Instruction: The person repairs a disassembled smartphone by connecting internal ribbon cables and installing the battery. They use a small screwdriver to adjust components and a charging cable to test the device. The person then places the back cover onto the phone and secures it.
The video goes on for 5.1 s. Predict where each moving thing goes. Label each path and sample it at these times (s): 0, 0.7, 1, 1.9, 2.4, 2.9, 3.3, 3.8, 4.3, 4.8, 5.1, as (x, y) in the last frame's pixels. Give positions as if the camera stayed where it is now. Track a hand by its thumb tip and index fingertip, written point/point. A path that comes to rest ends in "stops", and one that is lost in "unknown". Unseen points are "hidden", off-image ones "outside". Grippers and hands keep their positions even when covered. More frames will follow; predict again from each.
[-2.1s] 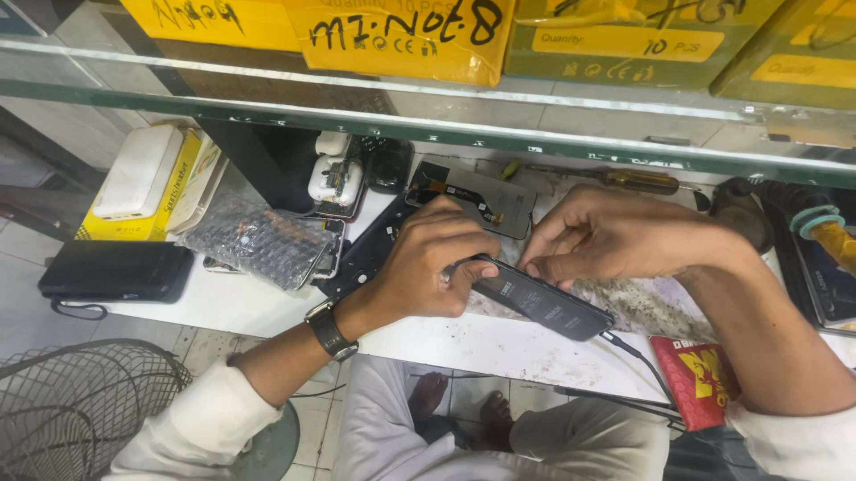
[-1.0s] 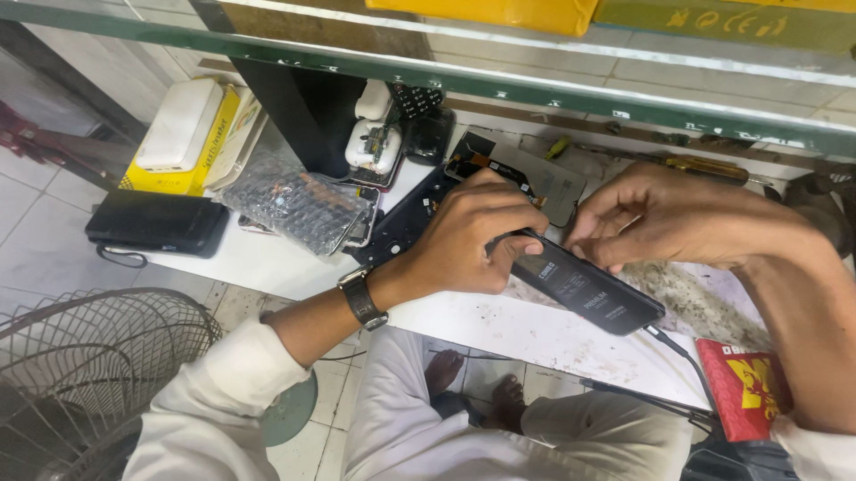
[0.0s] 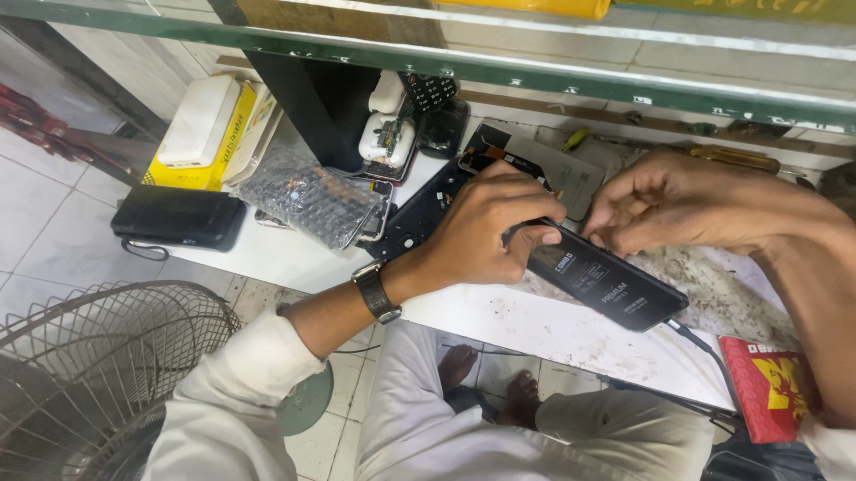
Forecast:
black smartphone: (601, 278) (603, 261) (615, 252) (619, 260) (610, 260) stops
left hand: (545, 234)/(554, 224) (568, 221)/(574, 206) (575, 213)/(582, 196) (573, 217)/(582, 200) (560, 217)/(567, 207) (556, 216)/(565, 207) (558, 216)/(564, 208) (559, 217)/(568, 209) (560, 218)/(567, 207) (558, 224)/(568, 212) (559, 225)/(569, 213)
right hand: (612, 251)/(592, 238) (614, 236)/(601, 232) (624, 229)/(613, 225) (627, 231)/(613, 230) (622, 233)/(601, 224) (616, 236)/(596, 228) (617, 235)/(599, 227) (620, 237)/(602, 229) (620, 238)/(603, 234) (622, 240)/(595, 227) (622, 236)/(579, 205)

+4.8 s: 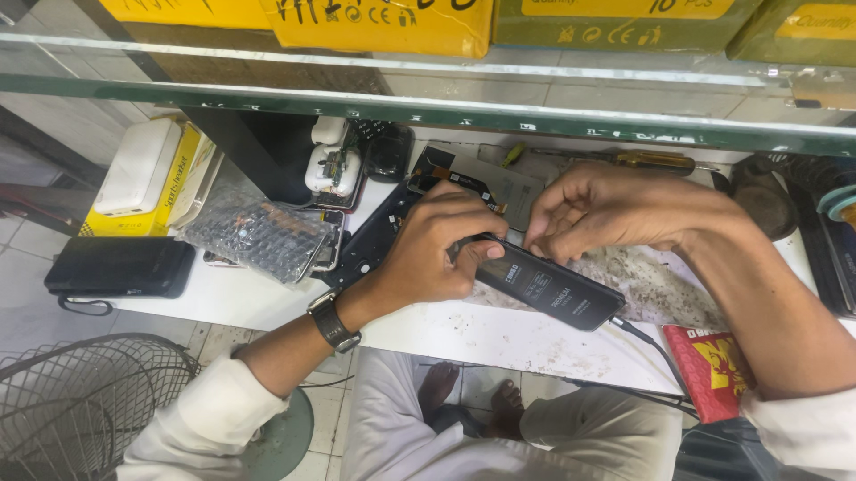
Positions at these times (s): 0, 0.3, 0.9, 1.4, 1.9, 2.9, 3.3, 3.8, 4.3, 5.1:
right hand: (554, 259)/(531, 247) (552, 256)/(514, 229) (554, 256)/(510, 224) (554, 256)/(510, 225) (551, 257)/(511, 224) (549, 253)/(521, 246) (533, 258)/(524, 248) stops

